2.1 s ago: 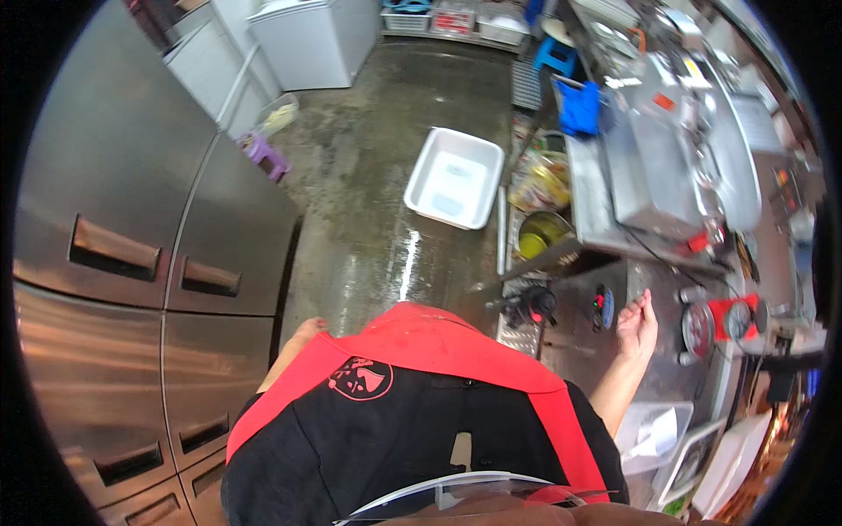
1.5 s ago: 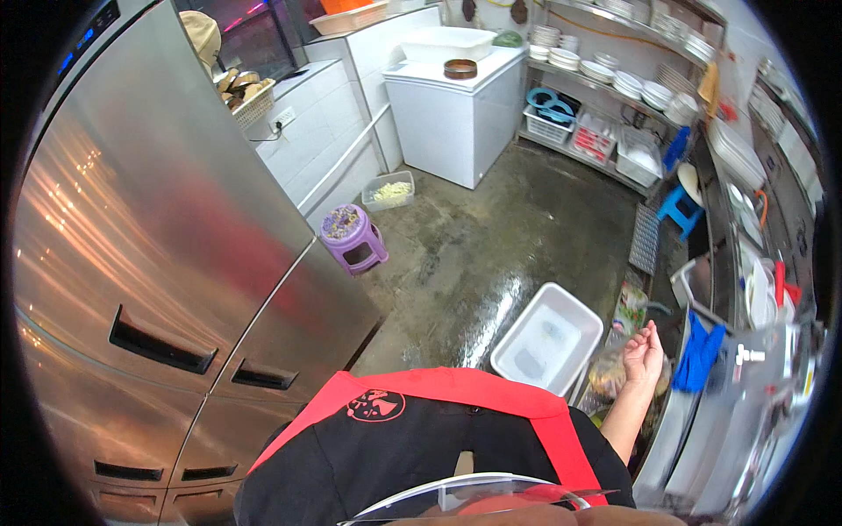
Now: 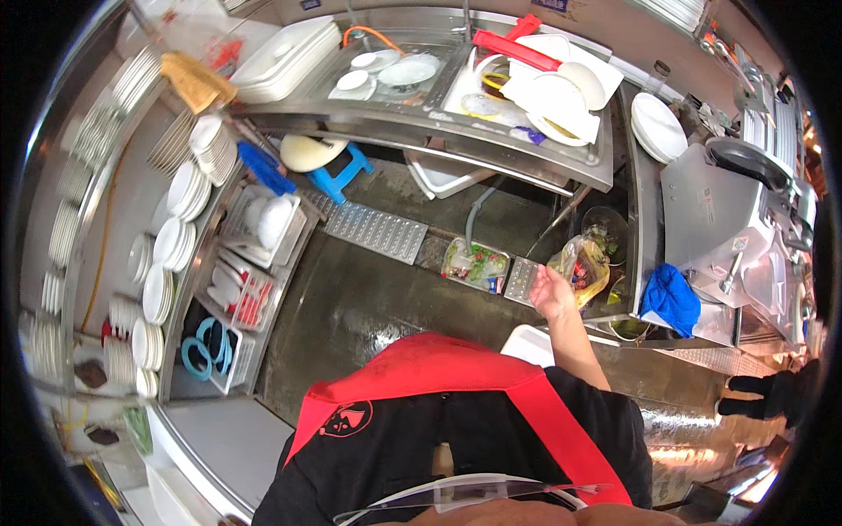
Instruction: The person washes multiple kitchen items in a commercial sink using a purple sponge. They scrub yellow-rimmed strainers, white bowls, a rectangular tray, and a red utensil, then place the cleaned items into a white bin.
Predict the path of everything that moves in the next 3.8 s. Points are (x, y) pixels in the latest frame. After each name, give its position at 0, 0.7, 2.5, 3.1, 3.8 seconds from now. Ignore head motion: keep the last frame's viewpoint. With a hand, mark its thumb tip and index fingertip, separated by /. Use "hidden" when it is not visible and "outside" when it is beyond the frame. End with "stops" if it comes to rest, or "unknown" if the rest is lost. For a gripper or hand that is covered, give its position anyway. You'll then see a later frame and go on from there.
purple cleaning cloth: (533, 134) (533, 134) (522, 139) (510, 143) (489, 103)
left hand: (338, 389)/(336, 386) (520, 121)/(510, 119) (486, 101)/(483, 105) (482, 90)/(479, 104) (474, 84)/(480, 94)
right hand: (547, 266)/(542, 268) (564, 271)/(559, 266) (518, 137)/(530, 140) (514, 131)/(519, 135) (472, 98)/(482, 107)

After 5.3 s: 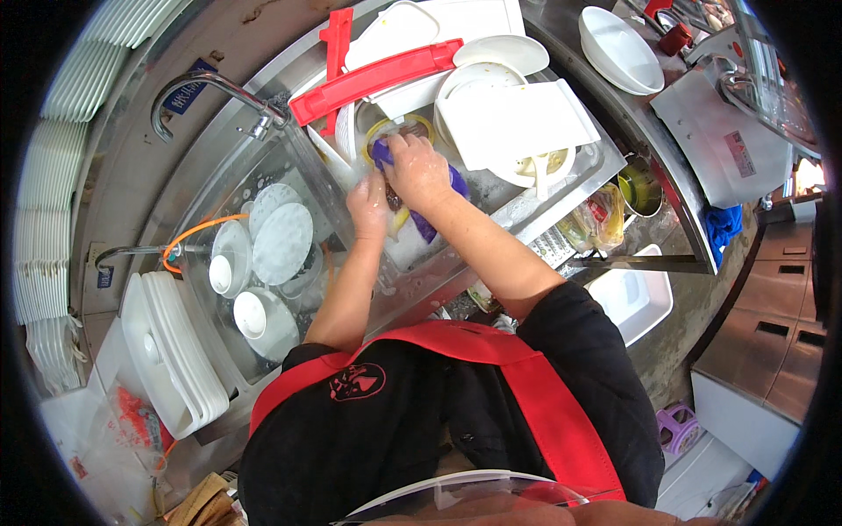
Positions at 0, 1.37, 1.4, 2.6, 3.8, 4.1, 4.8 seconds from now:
yellow-rimmed brown steamer basket: (399, 197) (385, 173) (385, 180) (405, 184) (421, 211) (425, 211) (436, 187)
purple cleaning cloth: (421, 188) (402, 207) (398, 214) (412, 188) (461, 212) (441, 213) (431, 211)
left hand: (375, 172)/(378, 186) (347, 160)/(349, 157) (355, 163)/(344, 161) (367, 179)/(359, 165) (409, 198)/(394, 179) (405, 193)/(398, 182) (428, 187)/(409, 195)
right hand: (391, 163)/(397, 147) (407, 220)/(394, 202) (406, 224)/(391, 208) (384, 195)/(390, 184) (457, 199)/(463, 187) (441, 217)/(443, 200) (426, 198)/(429, 189)

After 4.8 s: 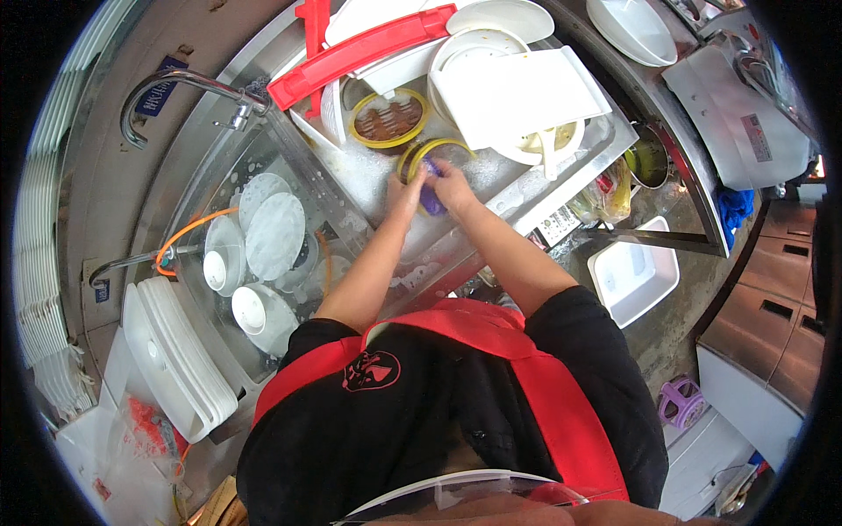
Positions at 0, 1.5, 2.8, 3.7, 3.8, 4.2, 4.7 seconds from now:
yellow-rimmed brown steamer basket: (434, 164) (375, 139) (384, 116) (357, 127) (351, 123) (362, 131) (241, 206)
purple cleaning cloth: (430, 191) (425, 180) (346, 160) (402, 155) (397, 173) (432, 156) (475, 173)
left hand: (425, 166)/(405, 174) (380, 164)/(340, 152) (324, 128)/(346, 125) (311, 148)/(324, 123) (305, 146)/(318, 122) (308, 148)/(322, 118) (231, 209)/(239, 208)
right hand: (424, 178)/(426, 166) (435, 180)/(436, 167) (360, 171)/(354, 148) (401, 167)/(413, 145) (402, 186)/(408, 162) (440, 134)/(436, 119) (467, 173)/(475, 158)

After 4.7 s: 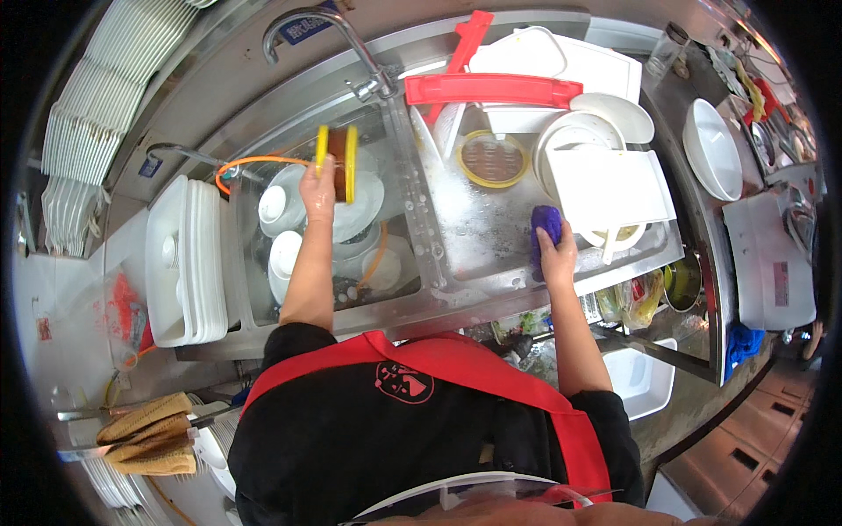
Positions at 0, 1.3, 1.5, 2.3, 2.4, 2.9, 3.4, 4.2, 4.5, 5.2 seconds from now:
yellow-rimmed brown steamer basket: (337, 163) (359, 157) stops
yellow-rimmed brown steamer basket: (492, 158) (493, 161) (499, 181) (474, 208) (472, 211) (477, 197) (477, 201) (486, 191) (478, 194) (498, 198)
purple cleaning cloth: (545, 233) (526, 251) (533, 246) (496, 231) (482, 230) (508, 200) (481, 222) (489, 195) (498, 178) (492, 200)
left hand: (327, 161)/(332, 164) (495, 197)/(499, 183) (492, 184)/(492, 172) (447, 170)/(453, 184) (450, 174)/(451, 187) (447, 162)/(464, 170) (441, 164)/(463, 168) (443, 160)/(470, 162) (440, 161)/(466, 165) (453, 170)/(477, 171)
right hand: (539, 230)/(550, 220) (523, 247)/(536, 238) (530, 241)/(543, 234) (499, 217)/(506, 220) (487, 207)/(492, 208) (496, 218)/(499, 214) (485, 224)/(488, 218) (476, 206)/(475, 204) (503, 207)/(500, 193) (505, 172)/(493, 171)

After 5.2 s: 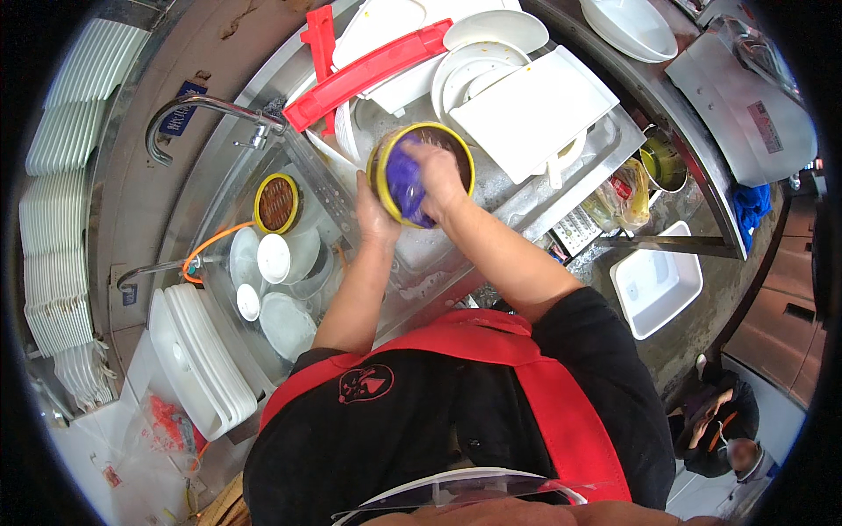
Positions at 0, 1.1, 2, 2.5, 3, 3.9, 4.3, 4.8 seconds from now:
yellow-rimmed brown steamer basket: (421, 174) (432, 194) (424, 188) (397, 176) (394, 171) (401, 160) (398, 159) (397, 167)
purple cleaning cloth: (405, 183) (452, 185) (430, 214) (435, 180) (425, 143) (434, 145) (428, 154) (431, 178)
left hand: (360, 172)/(386, 159) (412, 187)/(392, 178) (374, 178)/(394, 175) (354, 162)/(371, 171) (354, 155)/(364, 174) (339, 169)/(360, 153) (335, 166)/(356, 153) (337, 168)/(359, 162)
right hand: (404, 150)/(394, 154) (461, 197)/(464, 188) (438, 212)/(434, 200) (435, 175)/(436, 166) (414, 116)/(424, 118) (430, 141)/(436, 134) (435, 165)/(439, 157) (440, 173)/(448, 164)

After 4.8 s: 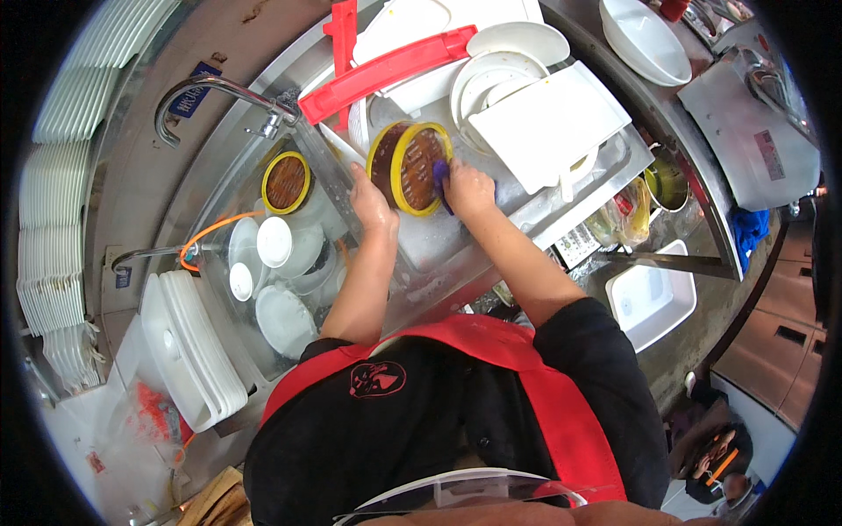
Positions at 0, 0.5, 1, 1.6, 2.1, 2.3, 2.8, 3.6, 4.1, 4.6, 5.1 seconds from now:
yellow-rimmed brown steamer basket: (410, 168) (405, 172) (405, 176) (405, 186) (424, 190) (424, 192) (432, 198) (432, 199) (434, 197) (434, 193) (429, 190)
purple cleaning cloth: (442, 181) (455, 199) (447, 164) (433, 209) (457, 208) (458, 205) (465, 224) (465, 225) (464, 228) (461, 230) (452, 228)
left hand: (351, 164)/(372, 160) (381, 160)/(397, 157) (381, 169)/(395, 162) (384, 182)/(376, 182) (410, 186)/(398, 167) (412, 189)/(399, 171) (424, 204)/(424, 186) (421, 202)/(410, 187) (426, 216)/(412, 191) (423, 214)/(412, 191) (427, 202)/(421, 202)
right hand: (451, 178)/(460, 169) (454, 192)/(454, 180) (448, 150)/(465, 145) (423, 193)/(430, 186) (449, 185)/(454, 182) (445, 190)/(458, 173) (436, 202)/(439, 197) (441, 206)/(446, 199) (439, 207)/(449, 195) (437, 208)/(447, 199) (433, 191)/(434, 195)

